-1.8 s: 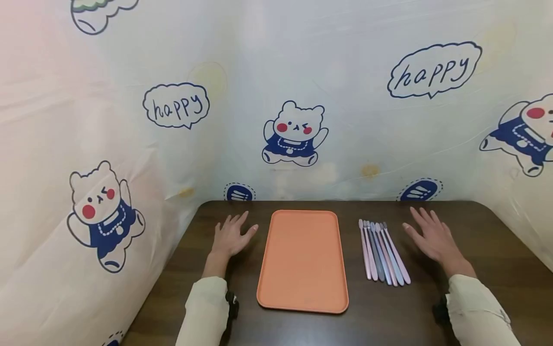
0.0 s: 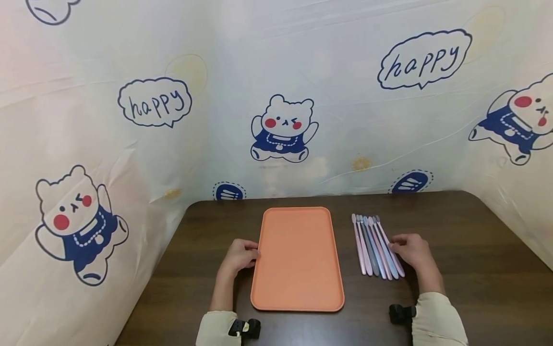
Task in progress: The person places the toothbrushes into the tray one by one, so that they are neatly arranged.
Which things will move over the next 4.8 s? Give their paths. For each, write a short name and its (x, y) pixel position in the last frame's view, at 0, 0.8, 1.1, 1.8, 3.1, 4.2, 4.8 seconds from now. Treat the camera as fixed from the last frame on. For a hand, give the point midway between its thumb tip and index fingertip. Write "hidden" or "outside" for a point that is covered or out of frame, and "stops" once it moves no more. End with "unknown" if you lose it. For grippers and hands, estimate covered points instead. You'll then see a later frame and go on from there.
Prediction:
lilac-pink toothbrush: (390, 246) (390, 246) (390, 246) (391, 245) (391, 242) (389, 239) (381, 236)
right hand: (386, 243) (385, 244) (385, 245) (384, 246) (386, 241) (382, 237) (374, 233)

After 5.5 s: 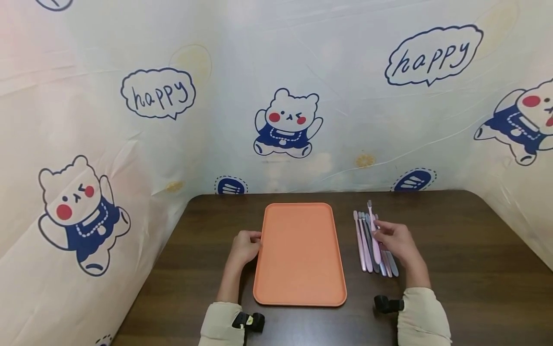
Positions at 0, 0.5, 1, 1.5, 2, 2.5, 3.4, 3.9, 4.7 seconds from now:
lilac-pink toothbrush: (374, 232) (369, 232) (367, 232) (362, 231) (352, 233) (341, 235) (334, 240) (331, 244) (331, 244)
right hand: (368, 229) (363, 229) (360, 231) (353, 231) (344, 232) (333, 235) (326, 239) (329, 239) (350, 232)

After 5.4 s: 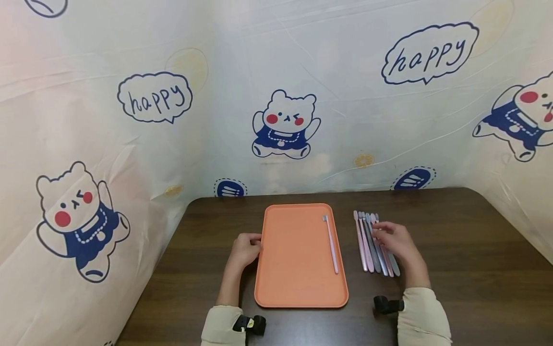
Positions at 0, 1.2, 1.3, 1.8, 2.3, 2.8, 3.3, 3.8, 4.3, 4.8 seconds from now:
light blue toothbrush: (387, 245) (387, 245) (387, 245) (386, 244) (387, 245) (387, 244) (387, 242) (386, 240) (383, 236) (376, 235)
right hand: (367, 230) (382, 238) (382, 239) (381, 243) (379, 243) (380, 242) (381, 240) (380, 236) (376, 235) (369, 234)

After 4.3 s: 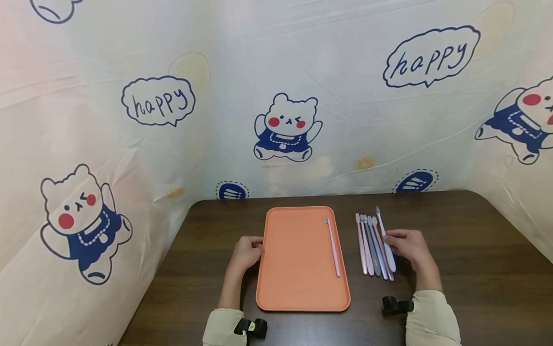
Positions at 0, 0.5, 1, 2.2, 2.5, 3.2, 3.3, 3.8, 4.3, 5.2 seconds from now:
light blue toothbrush: (385, 239) (378, 238) (375, 238) (365, 238) (357, 238) (351, 239) (351, 239) (347, 241) (343, 243) (336, 247)
right hand: (378, 238) (372, 237) (368, 236) (358, 235) (350, 236) (344, 237) (343, 237) (339, 239) (335, 240) (335, 236)

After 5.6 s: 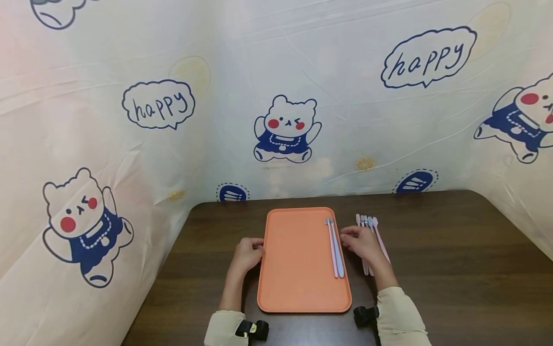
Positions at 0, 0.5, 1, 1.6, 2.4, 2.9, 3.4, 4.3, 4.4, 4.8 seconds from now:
right hand: (335, 235) (333, 233) (340, 230) (353, 230) (379, 233) (382, 239) (380, 245) (378, 251) stops

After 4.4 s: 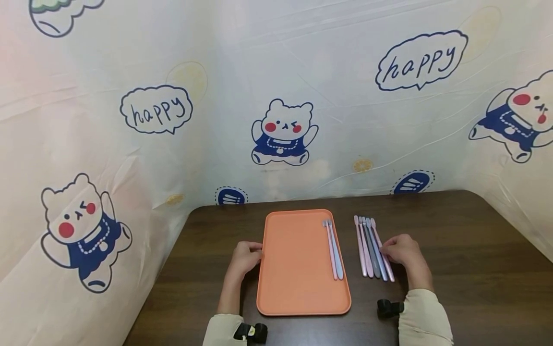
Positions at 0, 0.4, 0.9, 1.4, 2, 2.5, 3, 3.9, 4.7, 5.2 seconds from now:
pale pink toothbrush: (382, 249) (382, 249) (383, 249) (383, 248) (382, 245) (379, 243) (374, 243) (369, 242) (368, 242) (362, 242)
right hand: (376, 252) (375, 252) (376, 251) (376, 248) (375, 244) (371, 242) (367, 242) (362, 242) (360, 241) (355, 242)

